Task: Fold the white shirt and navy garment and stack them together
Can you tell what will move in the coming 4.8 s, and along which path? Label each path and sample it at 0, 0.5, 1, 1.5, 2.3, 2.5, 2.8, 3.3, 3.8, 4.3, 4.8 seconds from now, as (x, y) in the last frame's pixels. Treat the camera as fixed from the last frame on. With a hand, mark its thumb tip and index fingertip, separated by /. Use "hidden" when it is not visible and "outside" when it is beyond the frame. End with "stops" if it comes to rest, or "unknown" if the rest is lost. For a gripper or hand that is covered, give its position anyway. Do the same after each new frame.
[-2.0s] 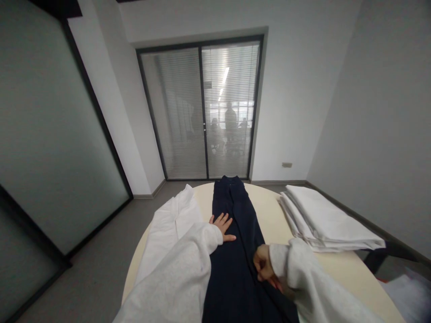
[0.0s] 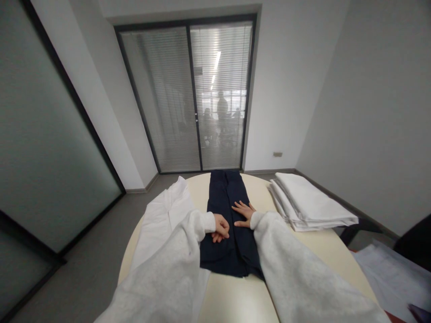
navy garment: (230, 220) (230, 220) (229, 221) (231, 225) (232, 229) (231, 232) (229, 234) (229, 236) stops
left hand: (231, 241)/(223, 237) (236, 252)/(230, 253) (217, 212)/(213, 207) (214, 220)/(215, 213) (218, 208)/(217, 200) (221, 213)/(222, 202) (223, 217)/(223, 205) (221, 211)/(222, 201) (221, 208)/(222, 203) (223, 207)/(224, 206) (213, 198)/(214, 197)
right hand: (234, 226)/(232, 207) (231, 230)/(230, 211) (233, 246)/(226, 222) (241, 251)/(229, 231) (224, 246)/(218, 225) (225, 262)/(215, 233) (228, 222)/(225, 213) (233, 241)/(226, 221) (231, 215)/(227, 206) (235, 203)/(233, 201) (240, 201)/(237, 195)

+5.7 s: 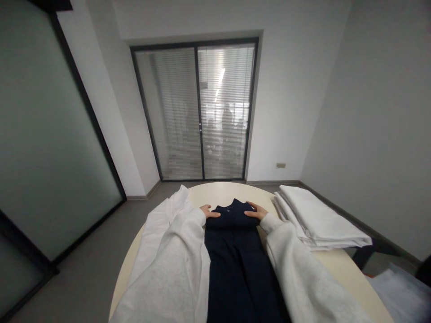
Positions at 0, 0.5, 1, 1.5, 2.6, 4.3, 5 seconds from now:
navy garment: (236, 257) (240, 263) (242, 267) (240, 274) (245, 263) (237, 259) (239, 261)
left hand: (219, 215)/(212, 207) (215, 231)/(225, 212) (215, 240)/(234, 228) (214, 225)/(202, 232) (219, 221)/(225, 222) (217, 228)/(219, 229) (217, 236)/(220, 234)
right hand: (245, 213)/(244, 203) (258, 236)/(247, 228) (269, 237)/(262, 237) (250, 224)/(257, 227) (257, 224)/(252, 221) (254, 230)/(251, 224) (257, 240)/(252, 240)

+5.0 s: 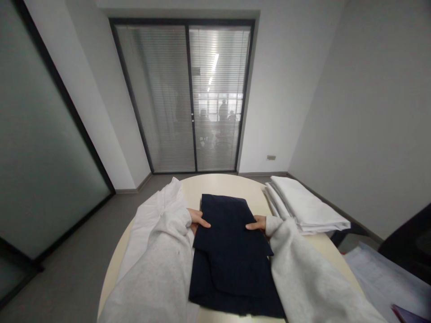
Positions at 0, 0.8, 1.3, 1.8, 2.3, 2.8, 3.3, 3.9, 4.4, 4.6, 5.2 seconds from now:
navy garment: (230, 249) (224, 218) (225, 220) (227, 222) (224, 225) (225, 227) (225, 233) (229, 241) (229, 241) (227, 235) (227, 220)
left hand: (209, 227)/(212, 224) (210, 206)/(204, 192) (204, 220)/(209, 204) (203, 224)/(209, 206) (211, 203)/(211, 196) (214, 208)/(212, 199) (197, 197)/(200, 195) (198, 202)/(203, 200) (197, 199)/(199, 193) (200, 197)/(202, 191) (211, 216)/(210, 204)
right hand: (248, 229)/(243, 229) (238, 205)/(241, 199) (243, 214)/(238, 205) (242, 206)/(245, 195) (232, 216)/(230, 205) (229, 211)/(229, 201) (230, 214)/(227, 204) (234, 220)/(228, 210) (233, 219)/(228, 208) (233, 216)/(229, 205) (244, 211)/(247, 204)

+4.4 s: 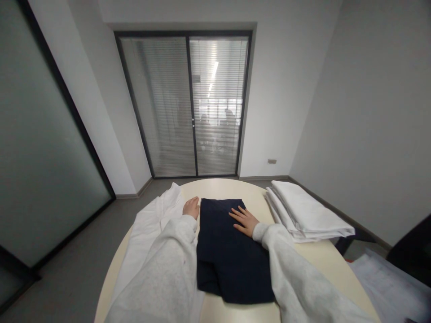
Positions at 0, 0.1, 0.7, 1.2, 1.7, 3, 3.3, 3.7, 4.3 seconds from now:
navy garment: (230, 249) (229, 241) (228, 226) (225, 221) (225, 211) (224, 216) stops
left hand: (198, 204)/(200, 198) (201, 202)/(203, 196) (212, 221)/(211, 210) (208, 224)/(203, 223) (211, 223)/(212, 208) (209, 222)/(215, 214) (214, 235)/(215, 221) (214, 231)/(217, 226) (217, 247)/(218, 238)
right hand: (235, 225)/(230, 214) (234, 222)/(230, 211) (245, 216)/(249, 209) (246, 219)/(247, 213) (244, 220)/(243, 210) (242, 223)/(237, 212) (235, 241)/(234, 222) (233, 240)/(231, 225) (229, 235)/(229, 228)

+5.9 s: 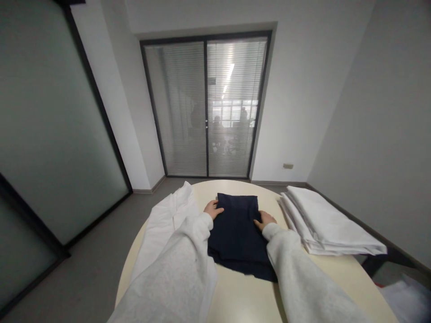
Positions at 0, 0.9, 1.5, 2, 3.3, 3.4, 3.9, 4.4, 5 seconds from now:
left hand: (224, 211)/(219, 203) (218, 209)/(219, 208) (212, 210)/(215, 212) (216, 208)/(218, 210) (239, 232)/(240, 215) (238, 235)/(239, 217) (238, 233)/(236, 214) (237, 227)/(235, 212) (232, 221)/(229, 210)
right hand: (255, 222)/(257, 214) (263, 215)/(262, 212) (264, 213)/(264, 215) (270, 221)/(264, 221) (236, 229)/(235, 215) (237, 230)/(235, 215) (236, 229)/(237, 213) (238, 222)/(242, 210) (252, 221)/(265, 216)

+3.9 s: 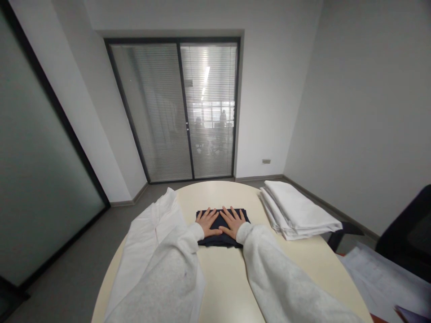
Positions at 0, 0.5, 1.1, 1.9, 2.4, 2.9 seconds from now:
navy garment: (222, 227) (220, 227) (225, 226) (226, 227) (265, 185) (295, 195)
left hand: (222, 231)/(219, 212) (220, 225)/(218, 211) (216, 220)/(213, 210) (211, 216)/(206, 206) (210, 217)/(205, 207) (209, 219)/(205, 208)
right hand: (220, 227)/(221, 211) (222, 220)/(225, 207) (235, 217)/(247, 210) (235, 221)/(233, 215) (281, 186)/(282, 181) (307, 195)/(324, 194)

